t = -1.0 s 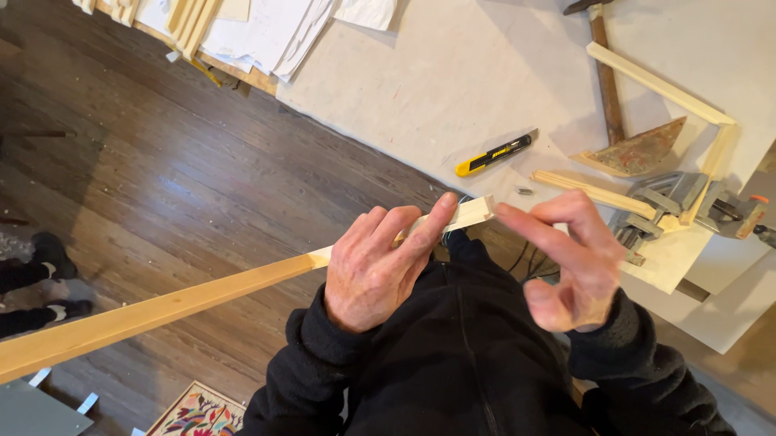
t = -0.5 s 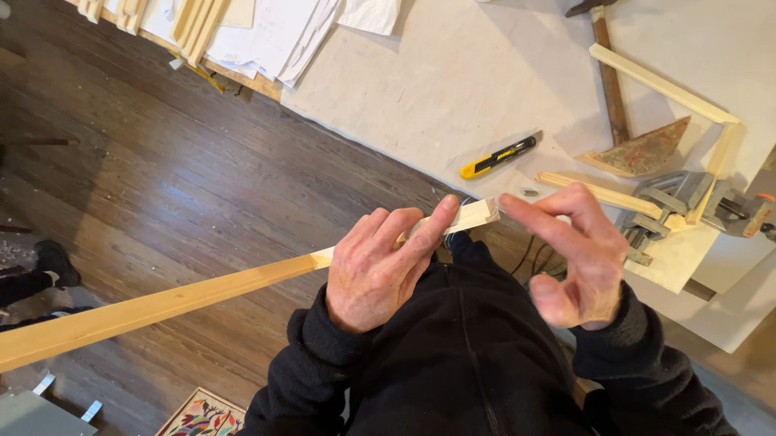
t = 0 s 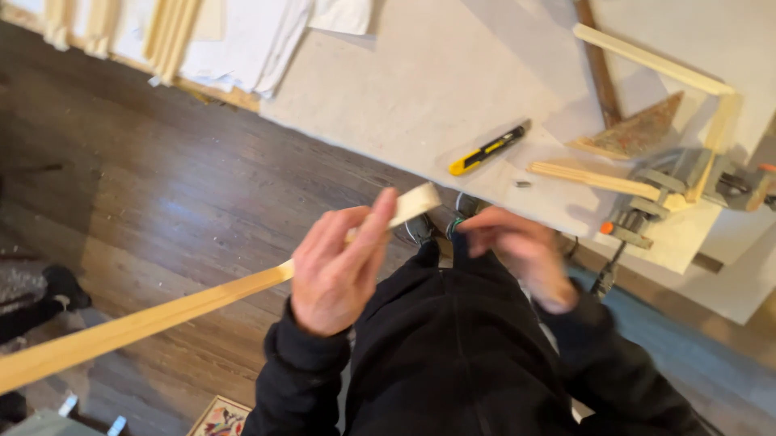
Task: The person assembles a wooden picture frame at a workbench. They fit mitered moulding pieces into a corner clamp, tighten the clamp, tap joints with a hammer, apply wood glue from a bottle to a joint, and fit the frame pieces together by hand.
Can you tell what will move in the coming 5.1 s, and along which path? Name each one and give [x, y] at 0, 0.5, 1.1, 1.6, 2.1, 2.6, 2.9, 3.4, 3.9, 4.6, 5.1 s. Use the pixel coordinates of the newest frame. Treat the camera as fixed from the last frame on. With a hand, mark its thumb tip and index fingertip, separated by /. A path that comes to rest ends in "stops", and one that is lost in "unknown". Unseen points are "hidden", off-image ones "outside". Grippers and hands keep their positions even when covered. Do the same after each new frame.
L-shaped wooden frame half: [261, 280] [346, 243] [410, 212] [591, 191] [720, 282] outside outside [774, 101] [732, 80] [753, 68] [748, 50]
left hand: [392, 234]/[397, 193] [371, 228]/[382, 194] [412, 217]/[428, 182] [493, 258]/[531, 240] [643, 214]/[661, 142] [649, 79]/[655, 24] [609, 66]/[618, 36] [549, 185]/[580, 168] [550, 180]/[583, 162] [489, 153]/[501, 117] [498, 136]/[497, 114]
right hand: [496, 245]/[469, 226] [456, 236]/[458, 204] [469, 235]/[469, 237] [532, 249]/[529, 271] [640, 297]/[634, 303] [730, 233]/[770, 199] [698, 217]/[720, 184] [713, 175]/[743, 149] [642, 173]/[657, 144] [622, 174]/[627, 145] [634, 138]/[637, 125]

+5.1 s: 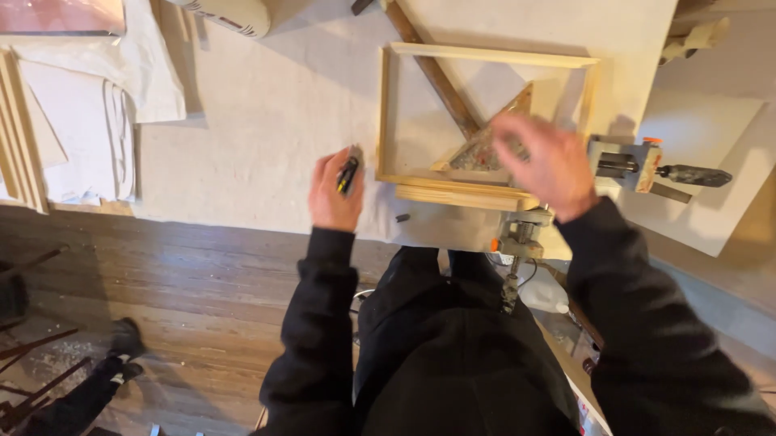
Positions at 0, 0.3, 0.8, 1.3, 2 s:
L-shaped wooden frame half: [503, 56] [497, 57] [495, 56] [494, 55] [487, 54]
yellow and black utility knife: [348, 173] [342, 193] stops
wooden-handled hammer: [424, 63] [424, 63] [427, 56] [433, 50] [369, 66]
left hand: [360, 171]/[350, 150] [455, 90]/[430, 105] [461, 79]/[441, 95] [472, 70]/[448, 88] [402, 112]/[395, 117]
right hand: [498, 139]/[498, 121] [501, 77]/[499, 40] [506, 59]/[499, 29] [506, 57]/[506, 16] [501, 58]/[501, 15]

